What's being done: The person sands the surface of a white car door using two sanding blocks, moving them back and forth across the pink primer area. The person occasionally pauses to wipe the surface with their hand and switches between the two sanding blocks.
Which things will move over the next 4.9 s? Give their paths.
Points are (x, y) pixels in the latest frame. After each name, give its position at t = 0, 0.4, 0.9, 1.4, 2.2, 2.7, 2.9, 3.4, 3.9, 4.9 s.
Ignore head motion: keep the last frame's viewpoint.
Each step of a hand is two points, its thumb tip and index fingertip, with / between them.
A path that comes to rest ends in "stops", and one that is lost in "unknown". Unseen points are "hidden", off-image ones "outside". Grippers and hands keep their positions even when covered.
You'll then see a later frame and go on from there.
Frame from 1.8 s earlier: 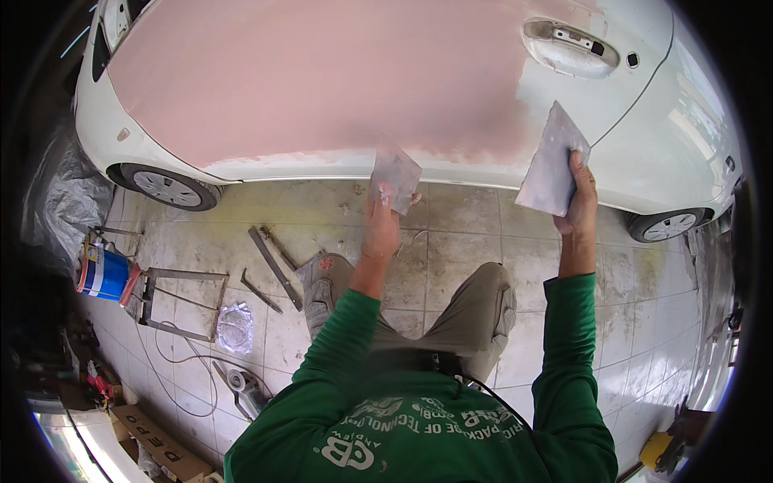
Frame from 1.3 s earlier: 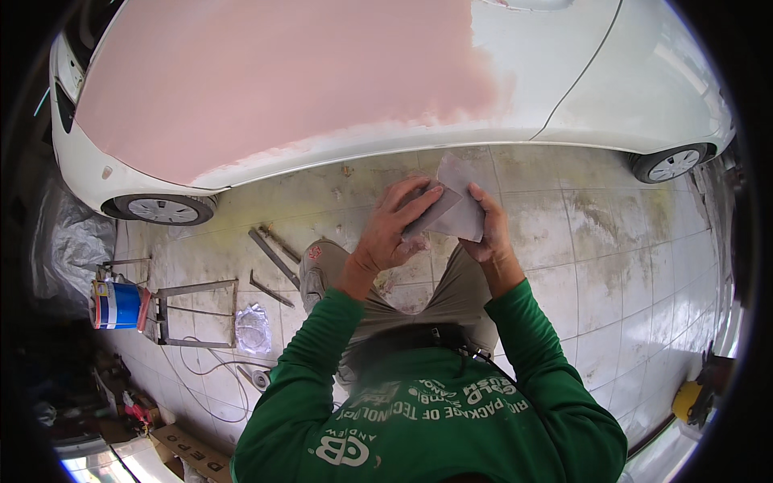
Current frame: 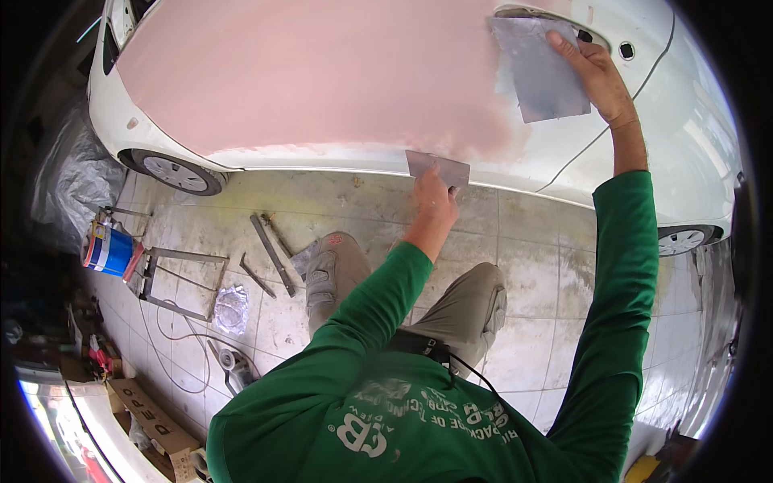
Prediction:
small metal putty spreader: (438, 169) (457, 179) (481, 164) (381, 137) (429, 186) (373, 177) (409, 179) (437, 23) outside (427, 255)
large metal putty spreader: (541, 68) (549, 69) (555, 67) (548, 62) (548, 72) (491, 161) (483, 204) (521, 254) (516, 263) (508, 232)
left hand: (435, 164)/(431, 160) (464, 179)/(454, 169) (485, 175)/(476, 161) (406, 129)/(397, 125) (412, 178)/(424, 173) (327, 184)/(371, 155) (360, 170)/(403, 156) (443, 22)/(432, 9) outside (425, 267)/(442, 251)
right hand: (550, 35)/(547, 57) (559, 39)/(557, 59) (567, 36)/(563, 56) (560, 30)/(556, 54) (559, 33)/(554, 61) (525, 139)/(493, 144) (518, 188)/(485, 173) (547, 249)/(529, 233) (551, 257)/(527, 238) (529, 233)/(513, 224)

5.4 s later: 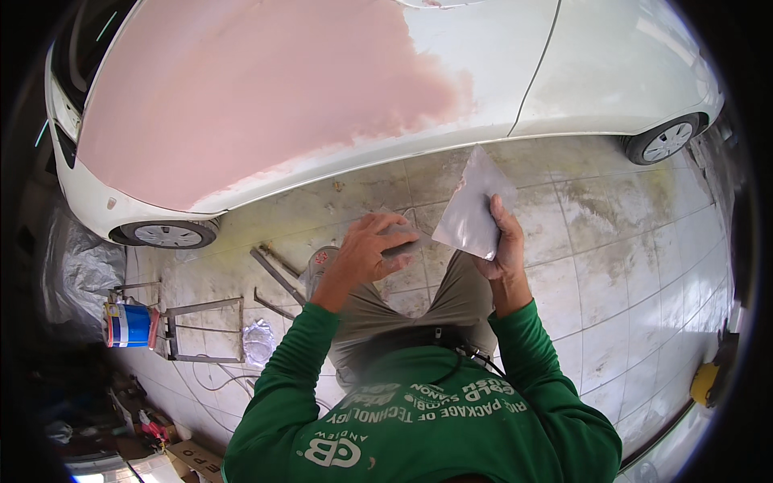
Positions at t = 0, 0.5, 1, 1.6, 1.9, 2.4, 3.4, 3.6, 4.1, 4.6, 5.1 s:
small metal putty spreader: (402, 238) (401, 227) (387, 240) (373, 210) (387, 176) (389, 142) (407, 163) (395, 174) (385, 176) (393, 157) (368, 154)
large metal putty spreader: (475, 206) (430, 209) (453, 201) (475, 16) (465, 11) (467, 21) (472, 20) (471, 18) (468, 18) (473, 17) (474, 18)
left hand: (413, 264)/(412, 227) (408, 247)/(417, 204) (384, 276)/(399, 223) (377, 208)/(382, 197) (411, 185)/(392, 162) (423, 151)/(403, 130) (433, 176)/(419, 155) (423, 184)/(406, 163) (413, 183)/(394, 162) (424, 165)/(403, 145) (391, 153)/(362, 146)
right hand: (495, 193)/(476, 181) (428, 214)/(419, 199) (462, 190)/(449, 185) (469, 6)/(473, 10) (457, 8)/(463, 4) (457, 10)/(460, 6) (465, 11)/outside (464, 7)/(466, 7) (458, 1)/(462, 1) (464, 4)/(469, 6) (470, 4)/(474, 8)

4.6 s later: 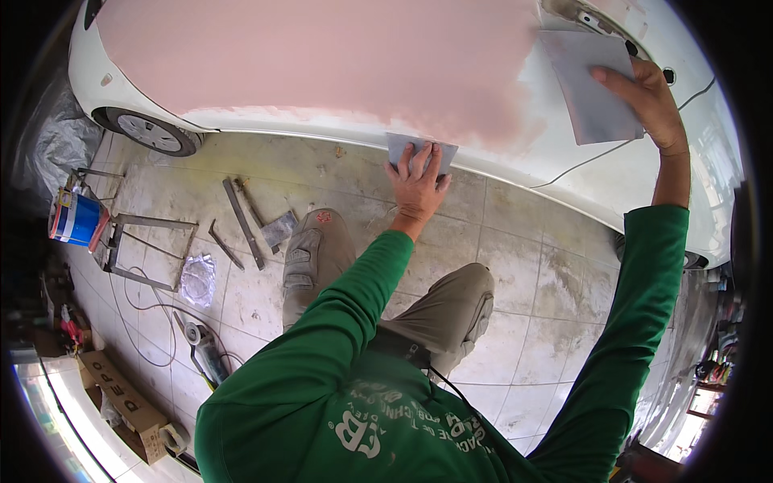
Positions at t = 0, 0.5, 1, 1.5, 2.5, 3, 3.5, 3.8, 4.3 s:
small metal putty spreader: (420, 155) (400, 141) (468, 189) (415, 146) (473, 176) (373, 201) (255, 151) (258, 153) (323, 322)
large metal putty spreader: (593, 86) (592, 86) (589, 81) (592, 85) (586, 83) (599, 84) (611, 93) (621, 131) (570, 306)
left hand: (445, 176)/(437, 149) (423, 151)/(397, 129) (491, 207)/(476, 178) (434, 171)/(436, 146) (485, 189)/(469, 165) (379, 207)/(378, 193) (235, 150)/(255, 139) (266, 156)/(267, 148) (333, 298)/(335, 285)
right hand: (597, 71)/(594, 73) (599, 74)/(595, 77) (596, 68)/(594, 73) (597, 71)/(595, 74) (594, 71)/(590, 71) (605, 71)/(601, 75) (624, 82)/(622, 74) (635, 116)/(626, 103) (594, 289)/(578, 276)

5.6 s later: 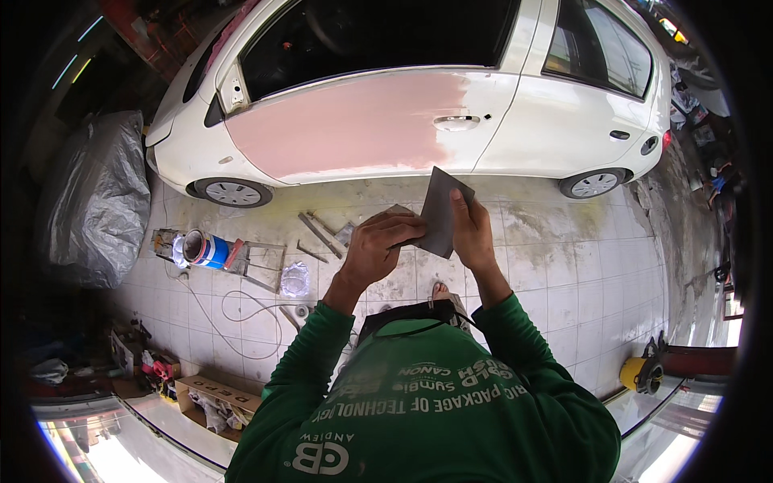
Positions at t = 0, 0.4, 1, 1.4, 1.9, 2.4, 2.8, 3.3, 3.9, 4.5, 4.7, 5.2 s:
small metal putty spreader: (403, 222) (390, 233) (376, 213) (486, 142) (490, 97) (438, 95) (428, 105) (487, 93) (475, 116) (464, 139) (453, 162) (461, 126)
large metal putty spreader: (442, 213) (437, 219) (538, 276) (561, 287) (580, 237) (582, 229) (585, 222) (587, 198) (580, 106) (595, 128) (584, 126) (583, 122)
left hand: (399, 236)/(421, 230) (376, 251)/(397, 224) (364, 210)/(375, 203) (484, 151)/(488, 139) (488, 104)/(494, 92) (436, 104)/(430, 88) (429, 106)/(419, 102) (491, 95)/(487, 93) (478, 128)/(481, 112) (465, 147)/(464, 134) (451, 157)/(439, 163) (464, 125)/(455, 130)
right hand: (452, 193)/(446, 201) (456, 210)/(441, 199) (536, 269)/(539, 268) (557, 282)/(555, 282) (579, 233)/(577, 234) (580, 231)/(579, 232) (584, 227)/(583, 229) (590, 191)/(588, 195) (589, 97)/(576, 94) (602, 119)/(591, 117) (592, 114)/(580, 115) (590, 108)/(578, 111)

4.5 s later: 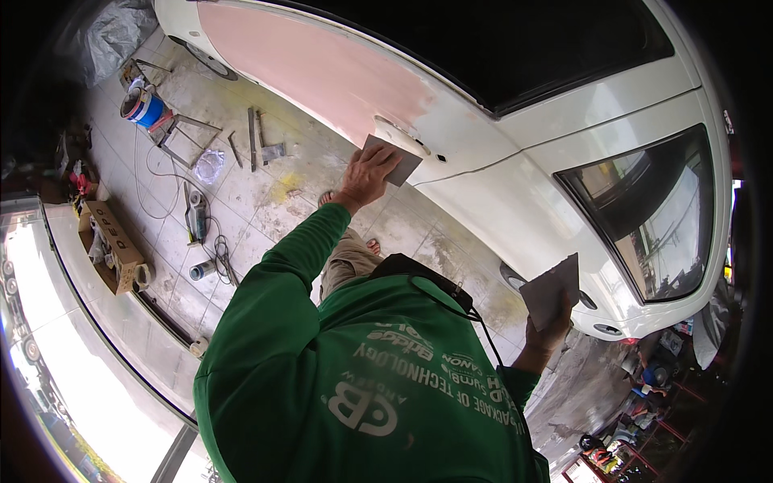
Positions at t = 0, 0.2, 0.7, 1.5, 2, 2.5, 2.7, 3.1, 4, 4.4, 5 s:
small metal putty spreader: (393, 161) (372, 172) (408, 143) (473, 207) (403, 95) (391, 155) (396, 161) (430, 194) (421, 210) (411, 212) (183, 228)
large metal putty spreader: (551, 290) (539, 276) (544, 273) (494, 237) (526, 244) (533, 278) (520, 270) (514, 234) (519, 265) (441, 291) (312, 284)
left hand: (385, 170)/(397, 155) (370, 167)/(360, 161) (408, 145)/(400, 141) (457, 216)/(471, 198) (396, 113)/(414, 95) (388, 164)/(399, 152) (390, 171)/(390, 163) (420, 200)/(425, 187) (412, 207)/(425, 200) (398, 209)/(428, 213) (186, 238)/(197, 231)
right hand: (568, 294)/(562, 274) (562, 279)/(551, 260) (567, 272)/(555, 255) (519, 238)/(509, 227) (541, 244)/(537, 225) (545, 280)/(542, 263) (535, 273)/(529, 256) (527, 235)/(519, 217) (534, 268)/(525, 252) (463, 290)/(460, 270) (326, 305)/(337, 270)

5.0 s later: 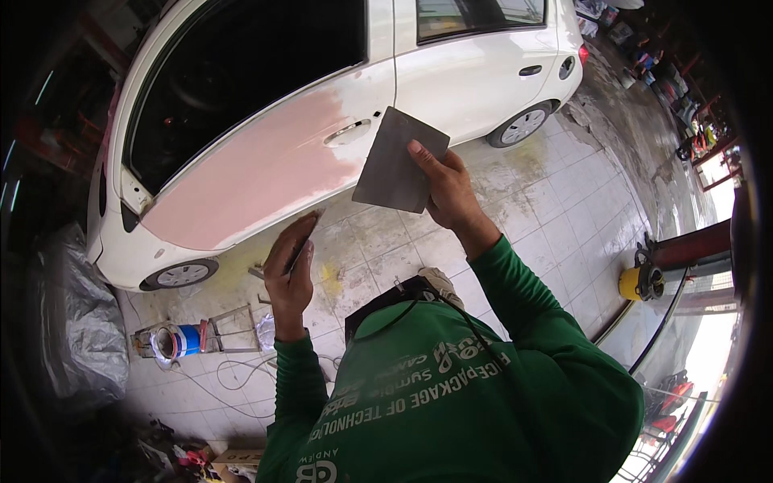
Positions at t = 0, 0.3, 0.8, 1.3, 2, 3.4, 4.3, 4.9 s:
small metal putty spreader: (303, 243) (332, 276) (288, 303) (402, 280) (382, 298) (252, 372) (312, 393) (279, 407)
large metal putty spreader: (400, 161) (358, 219) (363, 211) (439, 221) (436, 270) (324, 220) (278, 221) (287, 236)
left hand: (312, 252)/(314, 227) (318, 284)/(332, 265) (295, 316)/(284, 291) (430, 285)/(434, 277) (390, 310)/(389, 307) (253, 383)/(250, 372) (310, 392)/(304, 392) (275, 405)/(273, 402)
right hand: (414, 143)/(400, 147) (368, 199)/(353, 189) (375, 200)/(359, 156) (466, 215)/(430, 169) (444, 260)/(421, 243) (306, 218)/(320, 230) (262, 226)/(279, 230) (276, 234)/(292, 237)

